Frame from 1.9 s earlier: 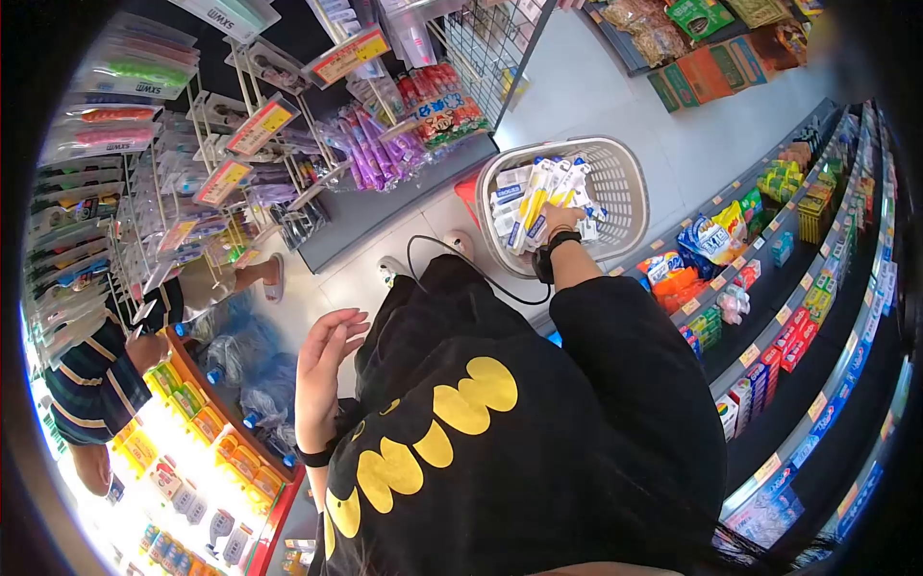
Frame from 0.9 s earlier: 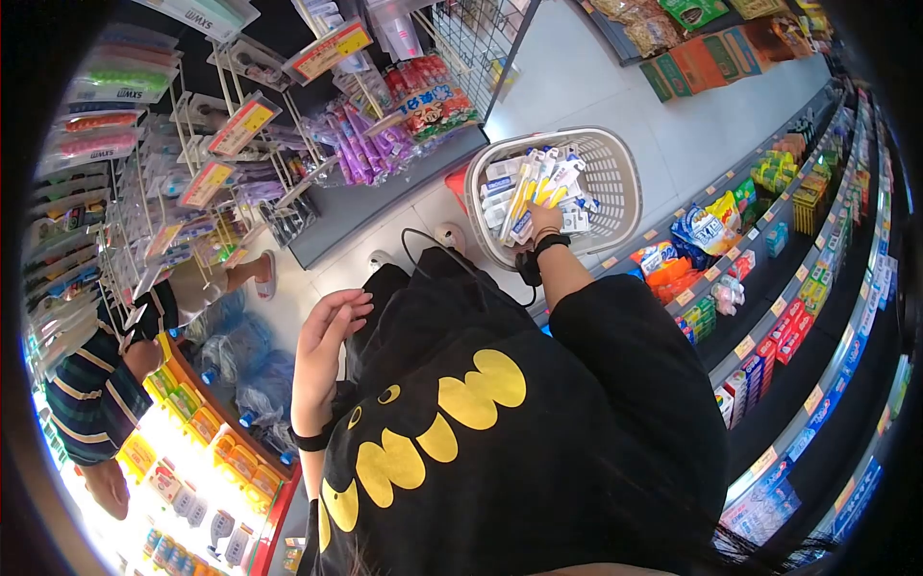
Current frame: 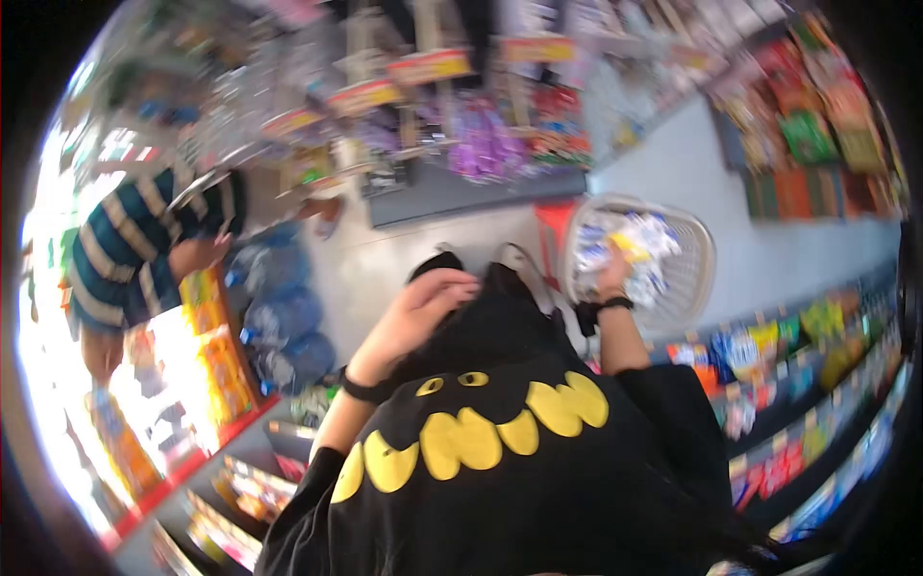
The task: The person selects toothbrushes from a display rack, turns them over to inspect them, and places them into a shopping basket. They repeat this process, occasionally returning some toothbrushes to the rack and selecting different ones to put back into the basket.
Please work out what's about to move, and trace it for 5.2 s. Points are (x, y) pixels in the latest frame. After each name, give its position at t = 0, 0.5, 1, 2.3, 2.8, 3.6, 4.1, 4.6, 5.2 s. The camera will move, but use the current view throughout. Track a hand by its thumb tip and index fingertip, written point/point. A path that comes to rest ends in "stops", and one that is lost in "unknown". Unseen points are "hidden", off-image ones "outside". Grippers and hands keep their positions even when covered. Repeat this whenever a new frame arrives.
pink toothbrush pack: (632, 245) (618, 253) (619, 242) (563, 264) (307, 254) (243, 257) (237, 267) (119, 241) hidden
teal and white toothbrush pack: hidden hidden hidden hidden (270, 245) (216, 235) (208, 240) (178, 257) (172, 291)
yellow toothbrush pack: hidden hidden hidden hidden hidden (209, 233) (203, 239) (166, 264) (160, 296)
yellow toothbrush pack: hidden hidden hidden (519, 208) (249, 250) (206, 237) (199, 242) (155, 269) (150, 300)
left hand: (460, 291)/(474, 282) (437, 305)/(448, 296) (438, 307)/(450, 298) (417, 334)/(421, 229) (289, 353)/(306, 285) (226, 314)/(240, 265) (219, 319)/(231, 271) (202, 314)/(200, 284) (199, 342)/(199, 317)
right hand: (610, 242)/(613, 239) (600, 244)/(603, 244) (599, 240)/(603, 249) (516, 312)/(539, 213) (309, 326)/(284, 270) (265, 291)/(252, 238) (257, 290)/(247, 235) (136, 301)/(135, 267) unknown

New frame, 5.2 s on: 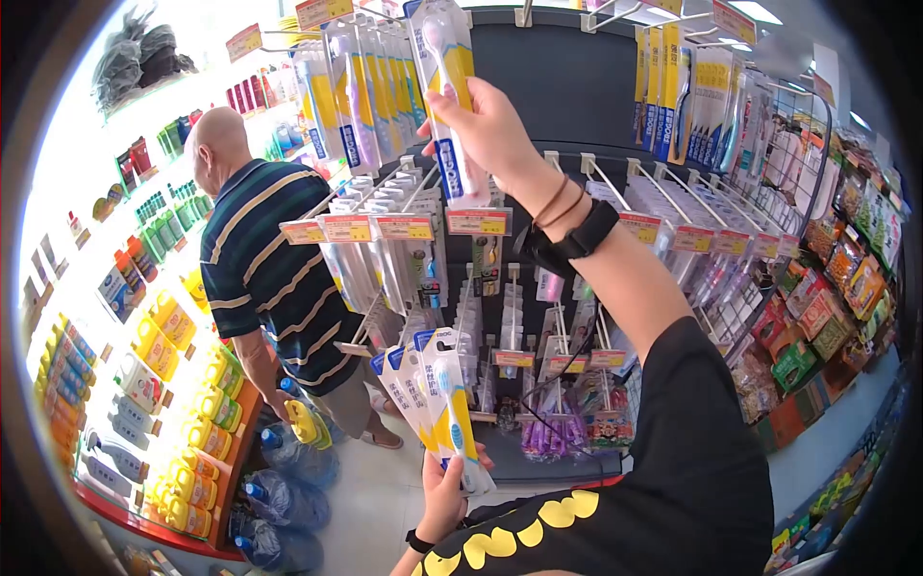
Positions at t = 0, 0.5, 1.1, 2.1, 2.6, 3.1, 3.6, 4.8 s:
pink toothbrush pack: (450, 101) (445, 84) (443, 88) (447, 92) (446, 95) (437, 74) (437, 74) hidden
teal and white toothbrush pack: (451, 408) (445, 413) (428, 361) (439, 317) (429, 325) (408, 312) (407, 236) (431, 82)
yellow toothbrush pack: (425, 403) (419, 408) (391, 367) (392, 322) (387, 333) (370, 314) (394, 308) (394, 356)
yellow toothbrush pack: (405, 399) (399, 404) (364, 359) (360, 319) (357, 332) (344, 316) (352, 298) (360, 346)
left hand: (459, 455)/(457, 440) (454, 459)/(452, 443) (434, 418)/(422, 396) (439, 379)/(429, 362) (433, 389)/(423, 370) (418, 367)/(407, 349) (409, 345)/(418, 325) (404, 382)/(414, 372)
right hand: (432, 96)/(433, 103) (427, 65)/(423, 75) (438, 219)/(442, 169) (428, 27)/(471, 18) (419, 25)/(436, 25) (415, 126)/(445, 114) (427, 237)/(418, 221) (428, 51)/(445, 31)

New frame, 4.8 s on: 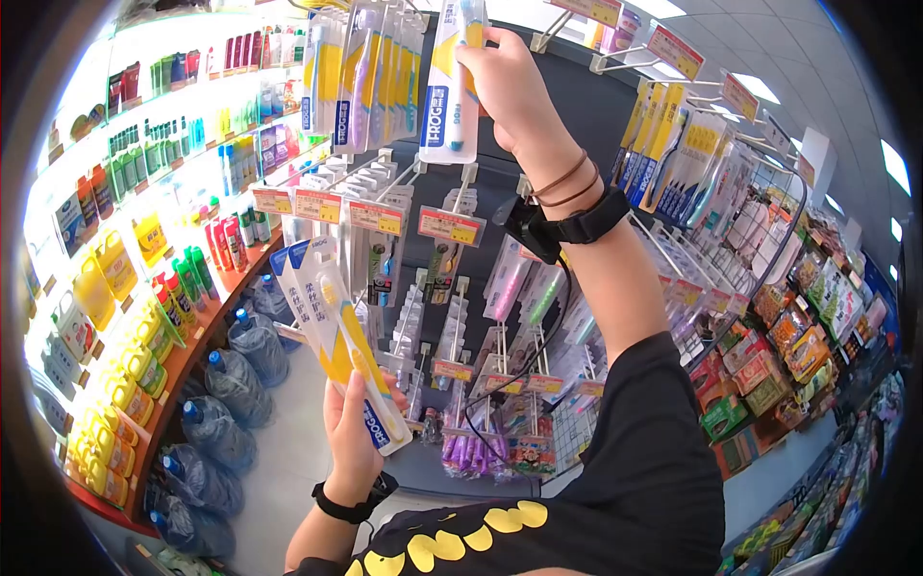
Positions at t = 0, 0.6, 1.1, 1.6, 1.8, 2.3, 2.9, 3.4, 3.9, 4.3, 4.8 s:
teal and white toothbrush pack: (453, 79) (452, 88) (461, 92) (476, 61) (476, 61) hidden hidden hidden hidden hidden hidden
yellow toothbrush pack: (348, 346) (351, 362) (362, 276) (469, 146) (508, 147) (511, 161) (474, 99) (459, 83) (472, 114) hidden hidden
yellow toothbrush pack: (314, 328) (316, 342) (320, 247) (421, 125) (425, 106) (442, 95) (437, 108) hidden hidden hidden hidden
left hand: (354, 374)/(365, 365) (351, 390)/(362, 381) (359, 312)/(367, 301) (420, 139)/(448, 153) (422, 97)/(438, 109) (434, 87)/(445, 97) (449, 84)/(458, 91) (443, 86)/(457, 91) (439, 130)/(422, 95) (467, 483)/(481, 472) (536, 515)/(539, 504)
right hand: (459, 49)/(477, 35) (448, 80)/(474, 72) (449, 96)/(478, 75) (465, 105)/(463, 102) (503, 106)/(502, 104) (510, 117)/(497, 116) (463, 51)/(457, 56) (454, 30)/(446, 38) (469, 98)/(472, 91) (714, 411)/(714, 399) (590, 540)/(593, 538)

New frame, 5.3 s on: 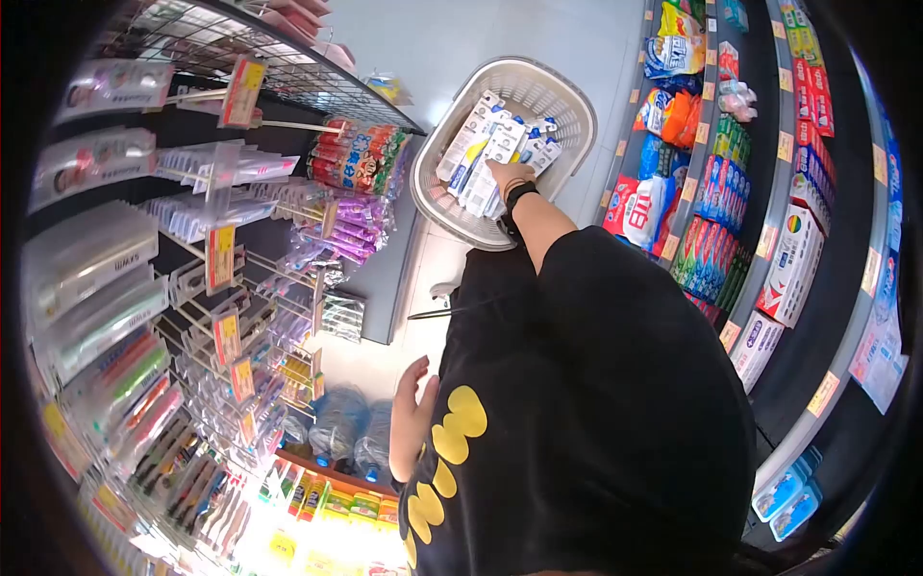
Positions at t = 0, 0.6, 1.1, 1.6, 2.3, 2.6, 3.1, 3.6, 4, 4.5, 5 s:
navy blue toothbrush pack: hidden hidden hidden hidden hidden hidden (401, 298) (390, 377) (321, 436) (292, 444) (292, 438)
left hand: (431, 380)/(425, 361) (448, 370)/(443, 354) (448, 371)/(440, 353) (447, 366)/(440, 349) (440, 381)/(428, 356) (448, 387)/(437, 364) (393, 419)/(386, 368) (423, 420)/(408, 396) (376, 450)/(353, 427) (351, 457)/(332, 438) (352, 451)/(334, 432)
right hand: (489, 161)/(531, 174) (493, 166)/(539, 175) (501, 166)/(529, 176) (506, 178)/(525, 178) (501, 170)/(498, 167) (494, 170)/(492, 165) (395, 259)/(386, 265) (427, 179)/(415, 170) (494, 154)/(487, 155) (491, 151)/(485, 152) (500, 150)/(497, 154)

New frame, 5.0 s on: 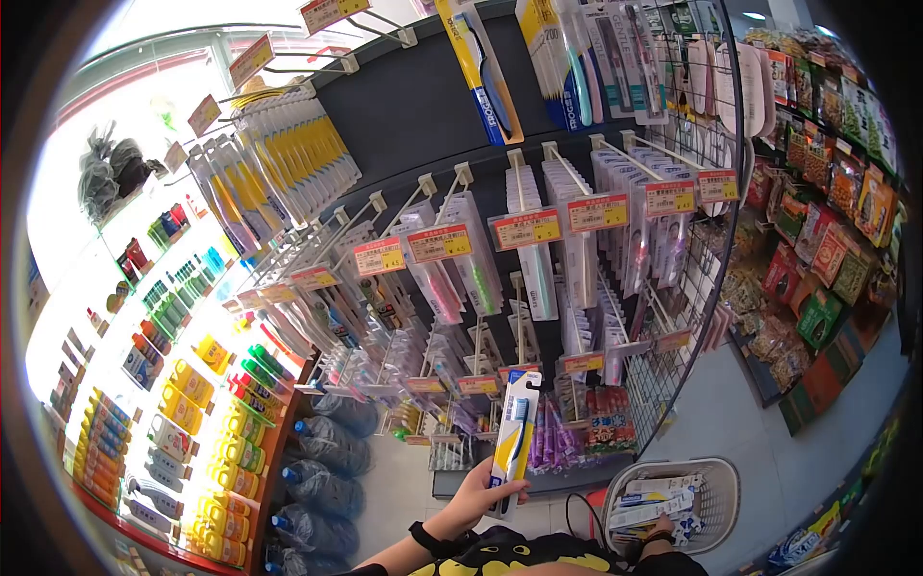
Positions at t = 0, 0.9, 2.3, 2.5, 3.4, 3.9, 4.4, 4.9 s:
navy blue toothbrush pack: (513, 438) (445, 373) (368, 257) (369, 257) (370, 266) (308, 187) (299, 152) (313, 149)
left hand: (523, 482)/(519, 468) (457, 428)/(458, 407) (353, 325)/(378, 307) (355, 328)/(380, 310) (354, 333)/(379, 319) (280, 210)/(301, 207) (271, 170)/(287, 171) (297, 148)/(322, 152)
right hand: (665, 510)/(660, 511) (655, 527)/(660, 526) (645, 536)/(660, 526) (645, 535)/(658, 528) (648, 535)/(658, 531) (644, 540)/(657, 533) (658, 520)/(660, 518) (663, 488)/(672, 482)

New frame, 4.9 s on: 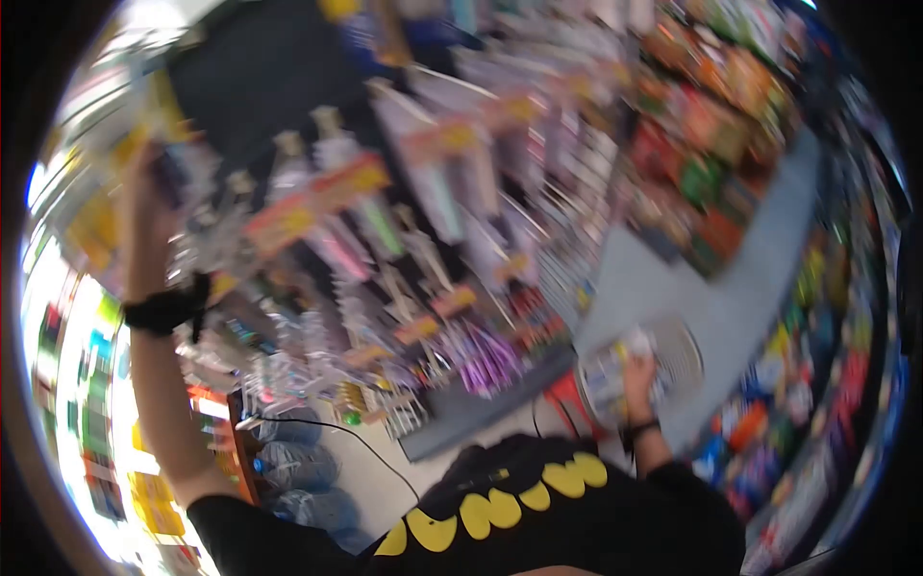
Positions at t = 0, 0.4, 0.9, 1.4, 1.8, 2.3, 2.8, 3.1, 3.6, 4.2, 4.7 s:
navy blue toothbrush pack: (166, 141) (192, 168) (191, 109) stops
light blue children's toothbrush pack: (632, 360) (627, 319) (554, 287) (326, 253) (230, 174) (233, 67) (249, 69) (257, 47) (255, 51) (269, 61) (188, 102)
left hand: (155, 136)/(183, 130) (181, 127)/(194, 138) (169, 207)/(177, 177) (384, 362)/(385, 326) (286, 267)/(309, 247) (265, 244)/(258, 207) (300, 406)/(290, 366) (303, 447)/(298, 419) (322, 475)/(324, 462) (314, 486)/(316, 475) (333, 475)/(334, 465)
right hand: (628, 355)/(633, 348) (630, 310)/(632, 292) (554, 278)/(550, 254) (313, 259)/(308, 231) (210, 129)/(218, 106) (211, 30)/(229, 19) (228, 44)/(240, 31) (237, 13)/(251, 1) (224, 8)/outside (250, 30)/(265, 3) (291, 109)/(249, 76)

